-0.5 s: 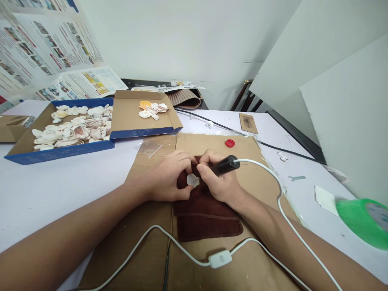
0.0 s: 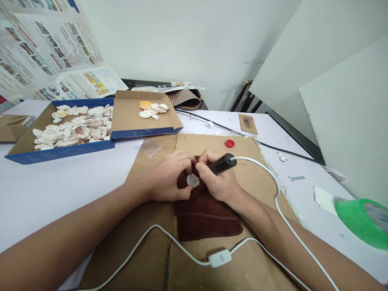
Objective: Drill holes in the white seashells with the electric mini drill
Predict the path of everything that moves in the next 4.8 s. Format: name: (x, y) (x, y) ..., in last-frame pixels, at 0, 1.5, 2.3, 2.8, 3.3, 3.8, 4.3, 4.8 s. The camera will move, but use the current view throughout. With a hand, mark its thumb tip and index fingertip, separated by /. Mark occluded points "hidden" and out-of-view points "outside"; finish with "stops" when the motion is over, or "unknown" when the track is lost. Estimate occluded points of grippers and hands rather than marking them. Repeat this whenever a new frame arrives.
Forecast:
right hand: (194, 165)/(204, 172) (202, 158)/(207, 165) (197, 163)/(207, 170) (197, 163)/(208, 170) (196, 164)/(209, 170) (197, 164)/(210, 171) (199, 163)/(210, 172) (201, 161)/(211, 171)

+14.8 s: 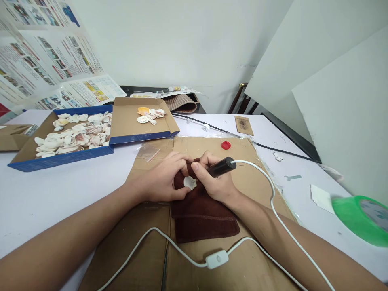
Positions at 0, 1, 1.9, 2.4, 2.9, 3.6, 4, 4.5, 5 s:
black electric mini drill: (219, 168) (221, 166) (223, 164) (221, 166) (222, 165) (222, 164) (222, 165) (222, 165) (227, 165)
left hand: (186, 188)/(187, 180) (186, 190)/(182, 180) (185, 189)/(183, 181) (186, 189)/(183, 180) (185, 189)/(183, 180) (185, 189)/(184, 179) (186, 190)/(189, 178) (185, 189)/(187, 179) (185, 184)/(192, 174)
right hand: (189, 165)/(204, 174) (194, 162)/(206, 172) (197, 160)/(208, 172) (194, 162)/(206, 172) (197, 161)/(207, 172) (197, 161)/(207, 172) (194, 161)/(206, 171) (194, 161)/(207, 172) (200, 158)/(211, 169)

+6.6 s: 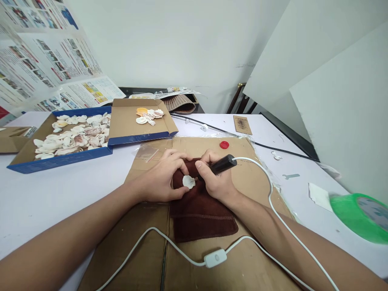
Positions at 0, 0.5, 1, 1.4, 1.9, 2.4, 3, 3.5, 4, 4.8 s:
left hand: (186, 187)/(184, 179) (185, 187)/(183, 179) (185, 187)/(184, 180) (184, 188)/(184, 180) (183, 188)/(182, 179) (184, 188)/(182, 179) (185, 188)/(182, 179) (186, 187)/(195, 161) (172, 162)/(176, 163) (176, 157)/(173, 164)

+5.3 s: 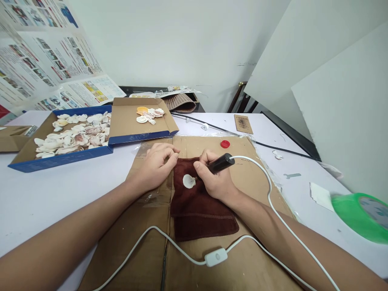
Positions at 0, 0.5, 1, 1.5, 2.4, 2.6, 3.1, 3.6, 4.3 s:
left hand: (177, 153)/(171, 164) (181, 160)/(178, 163) (188, 176)/(190, 180) (189, 177)/(190, 181) (183, 178)/(182, 188) (184, 181)/(183, 190) (187, 187)/(184, 196) (186, 186)/(187, 178) (187, 187)/(189, 179)

